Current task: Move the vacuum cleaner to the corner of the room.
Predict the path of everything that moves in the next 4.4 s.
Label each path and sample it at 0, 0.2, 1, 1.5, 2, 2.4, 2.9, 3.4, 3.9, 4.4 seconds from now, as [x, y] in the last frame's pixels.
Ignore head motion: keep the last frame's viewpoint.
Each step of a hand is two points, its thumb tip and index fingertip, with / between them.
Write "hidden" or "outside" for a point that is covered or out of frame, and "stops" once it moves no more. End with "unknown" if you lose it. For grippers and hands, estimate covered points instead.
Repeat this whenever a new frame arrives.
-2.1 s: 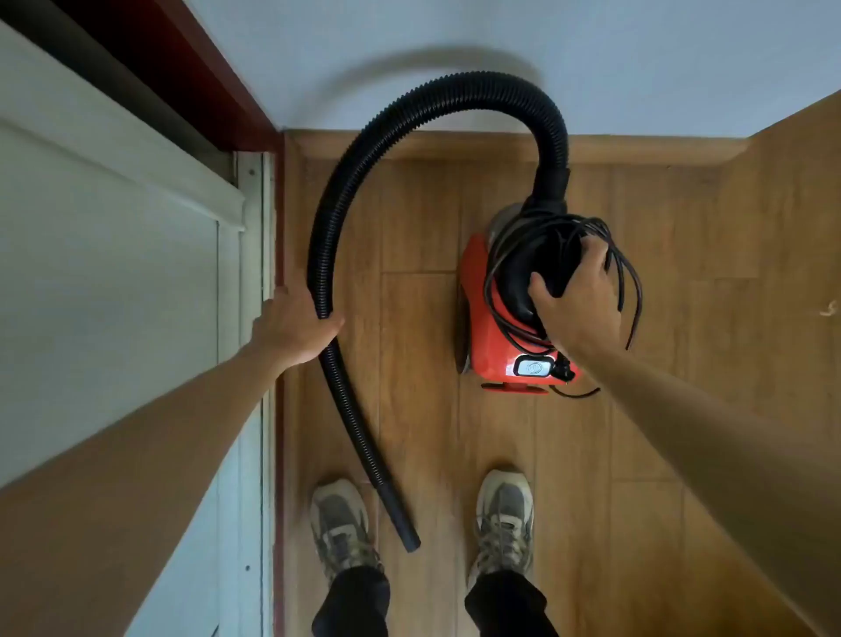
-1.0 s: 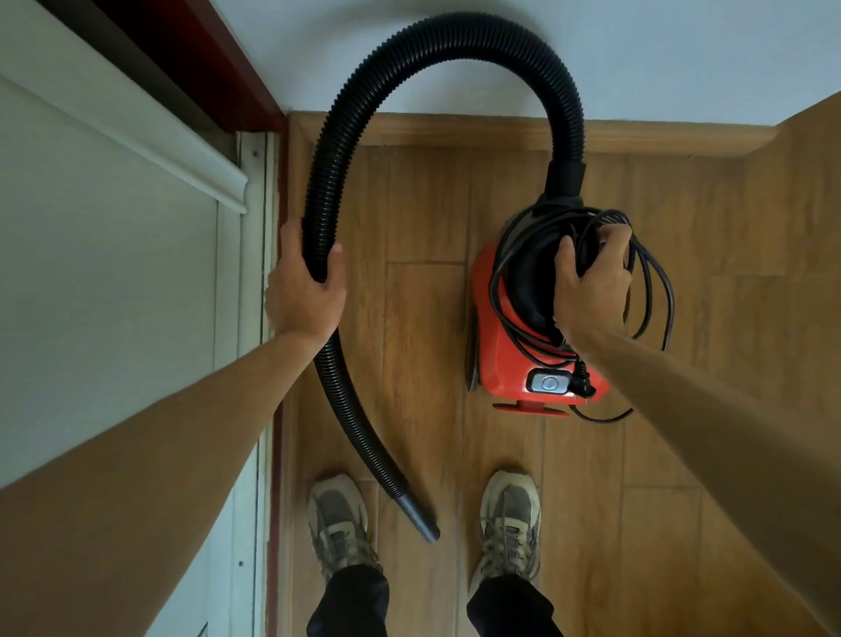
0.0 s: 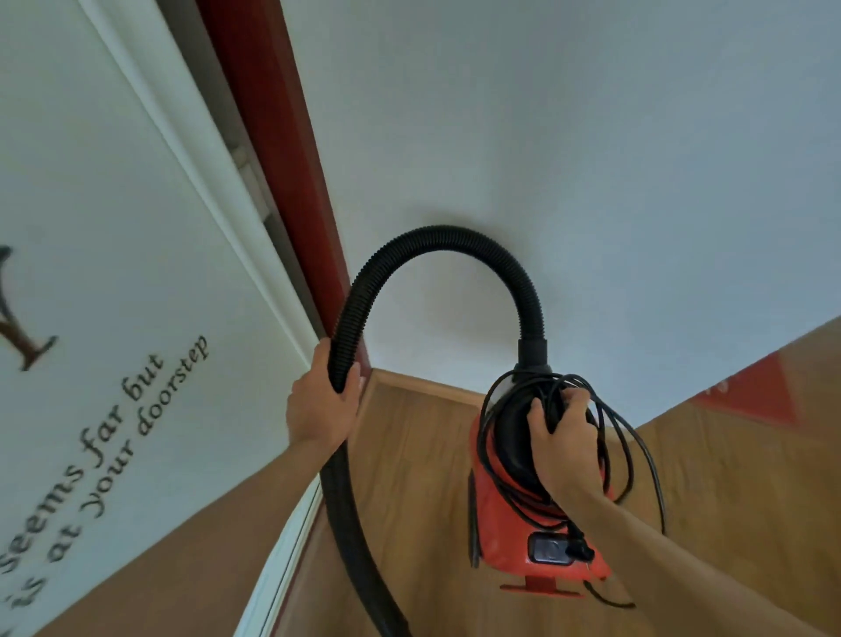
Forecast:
red canister vacuum cleaner with black hose: [532, 483] [556, 464] hidden hidden hidden hidden hidden hidden hidden hidden
black power plug with cord: [578, 548] [625, 551] hidden hidden hidden hidden hidden hidden hidden hidden
left hand: [354, 362]/[341, 343] [333, 319]/[318, 305] unknown
right hand: [540, 397]/[553, 398] [559, 361]/[575, 358] unknown

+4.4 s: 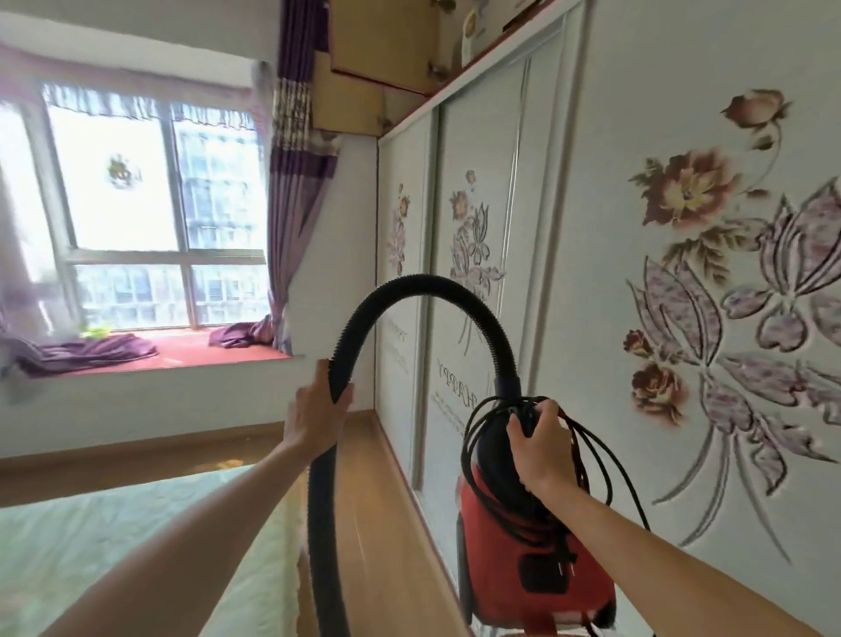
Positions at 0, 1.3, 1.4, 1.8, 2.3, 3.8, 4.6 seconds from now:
red canister vacuum cleaner with black hose: [528, 525] [413, 378] [410, 373] [391, 346] [372, 320] [289, 294] [223, 296]
black power plug with cord: [564, 553] [432, 382] [427, 377] [405, 348] [384, 323] [298, 295] [232, 296]
left hand: [349, 384]/[335, 369] [292, 329]/[278, 321] [293, 325]/[279, 317] [295, 311]/[283, 306] [290, 295]/[279, 291] [222, 271]/[213, 269] [153, 278]/[142, 277]
right hand: [512, 413]/[527, 410] [399, 321]/[406, 322] [396, 317]/[404, 317] [377, 303]/[385, 304] [359, 287]/[365, 288] [274, 271]/[278, 270] [203, 275]/[206, 275]

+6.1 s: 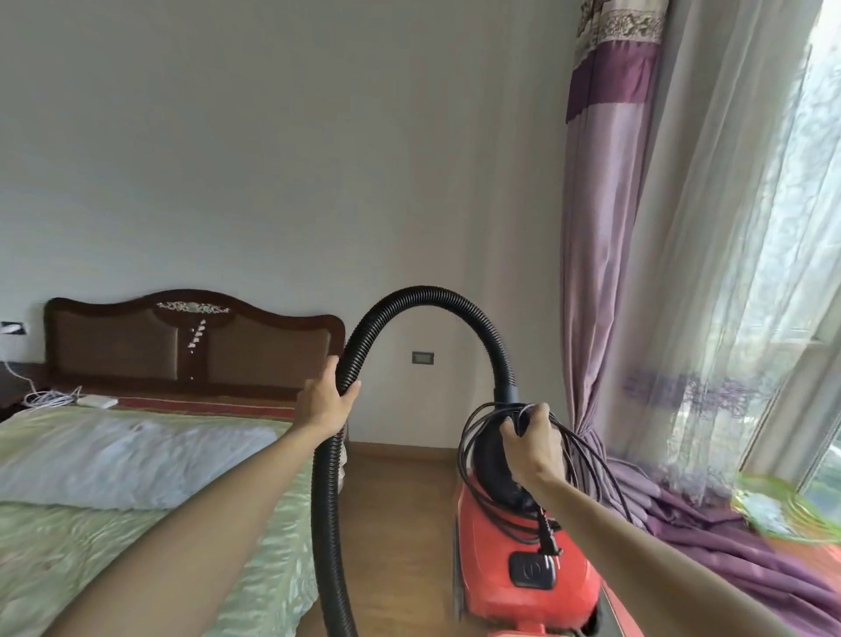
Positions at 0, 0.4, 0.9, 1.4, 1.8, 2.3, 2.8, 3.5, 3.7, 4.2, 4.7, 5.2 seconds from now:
red canister vacuum cleaner with black hose: [520, 525] [486, 469] [422, 386] [421, 364] [456, 356] [492, 355] [489, 365] [472, 458] [464, 517] outside outside outside
black power plug with cord: [548, 544] [510, 483] [443, 403] [437, 379] [467, 370] [501, 371] [491, 379] [454, 467] [438, 528] hidden hidden hidden
left hand: [357, 379]/[340, 360] [348, 357]/[335, 343] [335, 311]/[327, 302] [355, 306]/[350, 299] [406, 301]/[401, 296] [458, 307]/[453, 303] [496, 327]/[496, 324] [557, 408]/[569, 402] [560, 452]/[570, 446] [533, 569]/[543, 561] outside outside
right hand: [508, 421]/[524, 426] [480, 388]/[492, 394] [438, 334]/[446, 337] [439, 324]/[445, 326] [474, 326]/[480, 329] [519, 337]/[526, 340] [537, 361]/[544, 365] [550, 473]/[552, 485] [543, 538]/[549, 559] outside outside outside

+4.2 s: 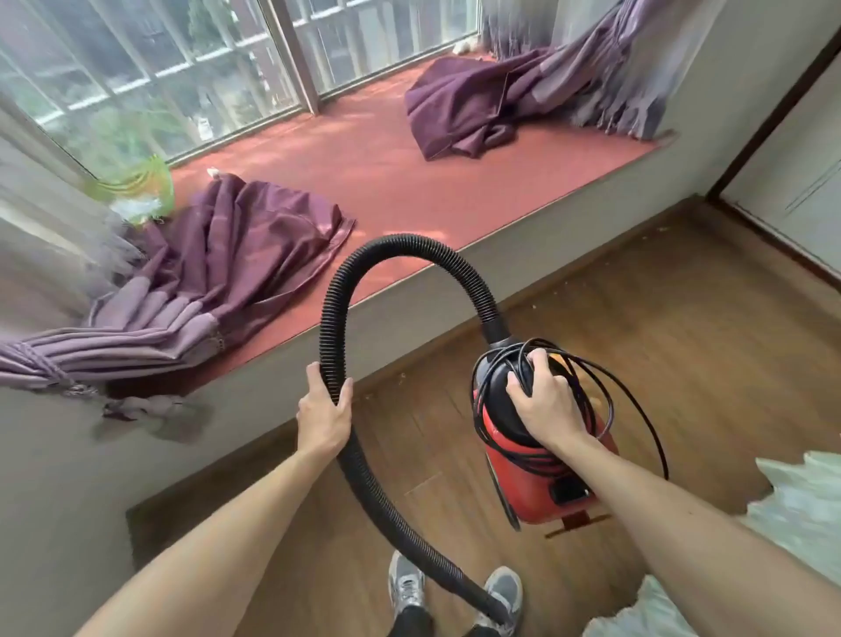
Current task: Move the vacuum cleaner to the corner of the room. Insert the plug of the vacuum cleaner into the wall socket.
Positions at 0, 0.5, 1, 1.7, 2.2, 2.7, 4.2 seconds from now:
red canister vacuum cleaner with black hose: [539, 440] [528, 471] [502, 472] [498, 458] stops
left hand: [349, 377]/[328, 370] [402, 435]/[383, 426] [417, 447]/[403, 446] [414, 446]/[401, 443] [414, 451]/[402, 447] [412, 417]/[382, 411] outside
right hand: [511, 374]/[525, 363] [510, 427]/[519, 422] [487, 437]/[495, 433] [484, 431]/[490, 427] [491, 433]/[497, 427] [498, 415]/[509, 395] unknown

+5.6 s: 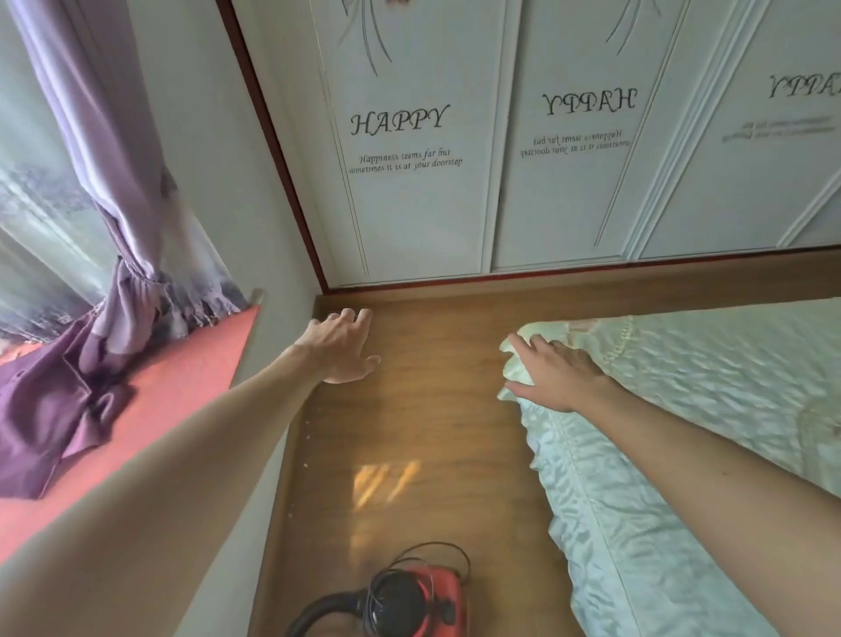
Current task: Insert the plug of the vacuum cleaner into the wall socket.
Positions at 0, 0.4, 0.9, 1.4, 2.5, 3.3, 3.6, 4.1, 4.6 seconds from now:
black power plug with cord: [447, 612] [447, 612] [447, 612] [447, 612] [443, 550] [498, 444] [535, 371] [639, 173] outside
left hand: [381, 354]/[365, 313] [391, 471]/[380, 439] [386, 613]/[380, 581] [386, 632]/[383, 597] [370, 605]/[387, 591] [436, 502]/[437, 499] [472, 440]/[471, 440] [550, 287]/[551, 285] [770, 123]/[781, 125]
right hand: [505, 379]/[513, 338] [491, 492]/[501, 459] [452, 633]/[461, 601] [423, 636]/[439, 618] [433, 556]/[432, 562] [490, 451]/[485, 458] [527, 382]/[525, 390] [642, 184]/[640, 194] outside

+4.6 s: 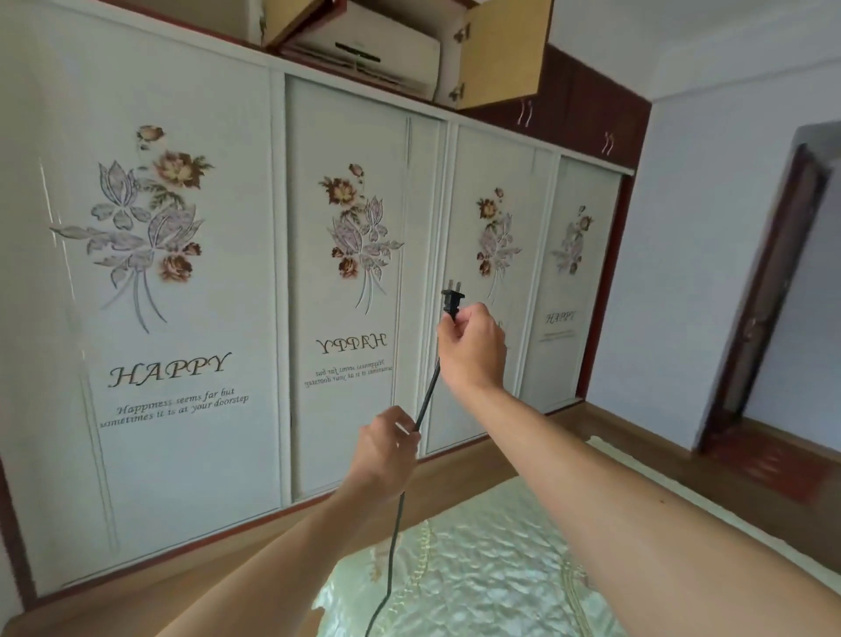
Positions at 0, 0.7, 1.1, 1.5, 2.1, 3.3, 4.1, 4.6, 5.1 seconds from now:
black power plug with cord: [452, 301] outside hidden hidden hidden hidden hidden hidden hidden
left hand: [410, 431]/[413, 435] [764, 488]/[793, 499] unknown
right hand: [448, 311]/[453, 322] outside unknown

